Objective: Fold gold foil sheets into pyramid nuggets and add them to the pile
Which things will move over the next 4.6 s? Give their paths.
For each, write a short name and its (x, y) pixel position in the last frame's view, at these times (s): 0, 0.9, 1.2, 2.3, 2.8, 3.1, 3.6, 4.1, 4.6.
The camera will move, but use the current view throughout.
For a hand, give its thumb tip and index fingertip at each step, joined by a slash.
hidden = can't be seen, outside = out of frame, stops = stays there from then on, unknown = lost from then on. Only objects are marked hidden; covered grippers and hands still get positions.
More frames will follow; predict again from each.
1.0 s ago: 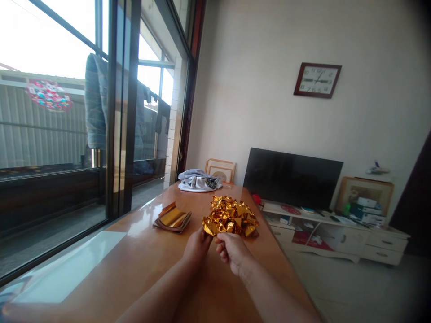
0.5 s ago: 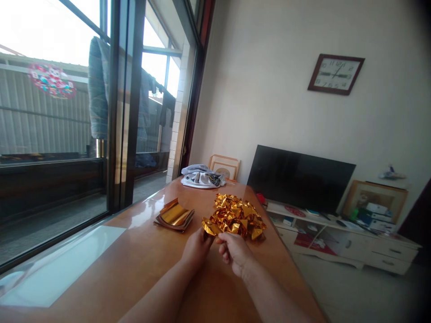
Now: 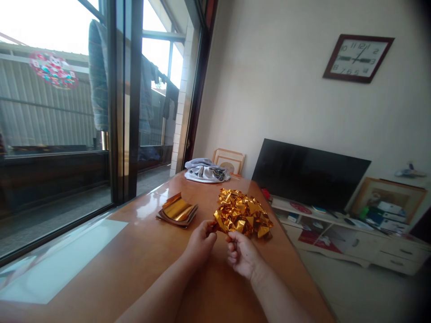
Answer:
left hand: (215, 235)/(219, 225) (216, 224)/(219, 225) (217, 226)/(218, 222) (211, 225)/(210, 223) (211, 224)/(208, 225) (211, 225)/(210, 225) (212, 229)/(212, 223) stops

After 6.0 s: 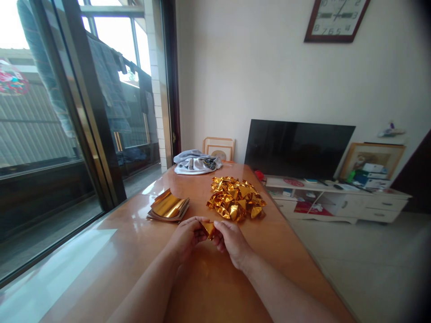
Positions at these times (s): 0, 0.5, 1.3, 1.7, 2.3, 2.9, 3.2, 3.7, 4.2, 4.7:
folded gold foil nugget: (209, 229) (208, 227) (209, 223) (208, 224) (209, 226) (215, 221) (214, 221) (214, 218) (210, 215) (210, 217)
left hand: (205, 224)/(208, 221) (205, 224)/(208, 221) (203, 222)/(208, 221) (204, 225)/(207, 221) (204, 227)/(209, 222) (208, 225)/(213, 228) (207, 216)/(215, 226) (206, 213)/(214, 220) (213, 221)/(211, 213) (212, 222)/(208, 210)
right hand: (216, 223)/(213, 234) (217, 221)/(214, 235) (220, 223)/(220, 227) (216, 225)/(217, 227) (217, 227)/(216, 230) (222, 216)/(221, 211) (222, 214)/(221, 218) (219, 219)/(219, 213) (218, 217)/(221, 216) (219, 215)/(220, 219)

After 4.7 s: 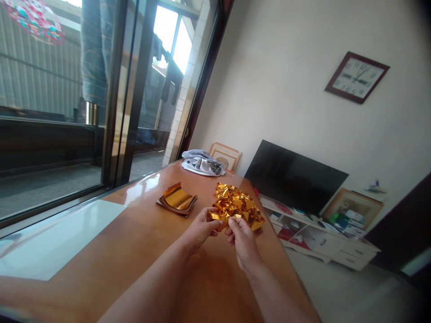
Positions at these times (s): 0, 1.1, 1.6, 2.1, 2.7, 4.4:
folded gold foil nugget: (222, 219) (225, 220) (229, 215) (241, 213) hidden hidden
left hand: (224, 224)/(219, 212) (219, 229)/(223, 214) (212, 214)/(210, 210) (200, 205)/(198, 206) (196, 206)/(195, 207) (188, 207)/(185, 206)
right hand: (232, 220)/(229, 223) (234, 221)/(231, 222) (236, 216)/(237, 219) (247, 204)/(248, 206) unknown

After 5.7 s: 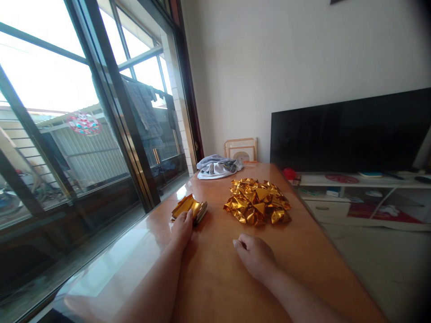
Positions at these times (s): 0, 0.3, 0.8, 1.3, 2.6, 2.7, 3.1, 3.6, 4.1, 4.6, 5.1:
gold foil sheet with white back: (187, 207) (186, 207) (186, 208) (190, 204) (229, 247) (229, 249) (232, 245) (232, 242) (234, 241) stops
left hand: (192, 212)/(193, 219) (194, 218)/(193, 216) (194, 222)/(194, 219) (187, 211)/(187, 212) (215, 233)/(218, 223) (214, 232)/(217, 224) (226, 256)/(225, 249) (229, 271)/(228, 255) (225, 259)/(227, 262) (226, 256)/(226, 261) (223, 253)/(218, 258)
right hand: (237, 242)/(245, 254) (237, 243)/(244, 254) (237, 243)/(245, 255) (237, 243)/(245, 253) (245, 249)/(242, 247) (246, 250)/(242, 249) (247, 248)/(243, 246) (249, 245)/(247, 240) (248, 246)/(249, 250) (247, 257)/(249, 262) (249, 253)/(254, 256)

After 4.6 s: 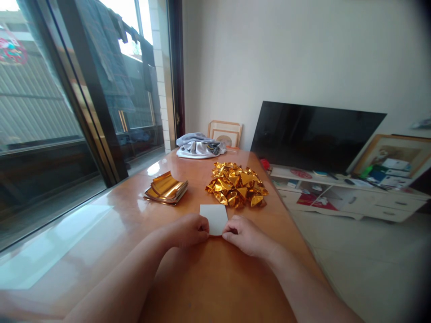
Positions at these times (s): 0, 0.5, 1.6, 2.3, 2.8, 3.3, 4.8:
left hand: (205, 236)/(204, 240) (202, 233)/(196, 238) (204, 231)/(199, 235) (212, 234)/(220, 237) (209, 237)/(218, 244) (194, 238)/(203, 241) (213, 234)/(210, 233)
right hand: (226, 236)/(226, 241) (227, 232)/(230, 235) (228, 231)/(231, 233) (227, 232)/(230, 230) stops

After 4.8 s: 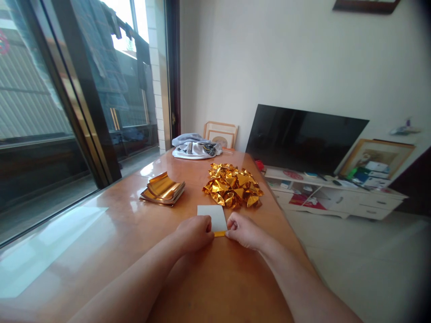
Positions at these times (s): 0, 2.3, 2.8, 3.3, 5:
gold foil sheet with white back: (213, 221) (210, 216) (215, 207) (213, 204) (209, 220)
right hand: (228, 236)/(230, 230) (226, 236)/(224, 232) (221, 223)/(224, 223) (218, 222)/(220, 224) (223, 231)/(222, 231)

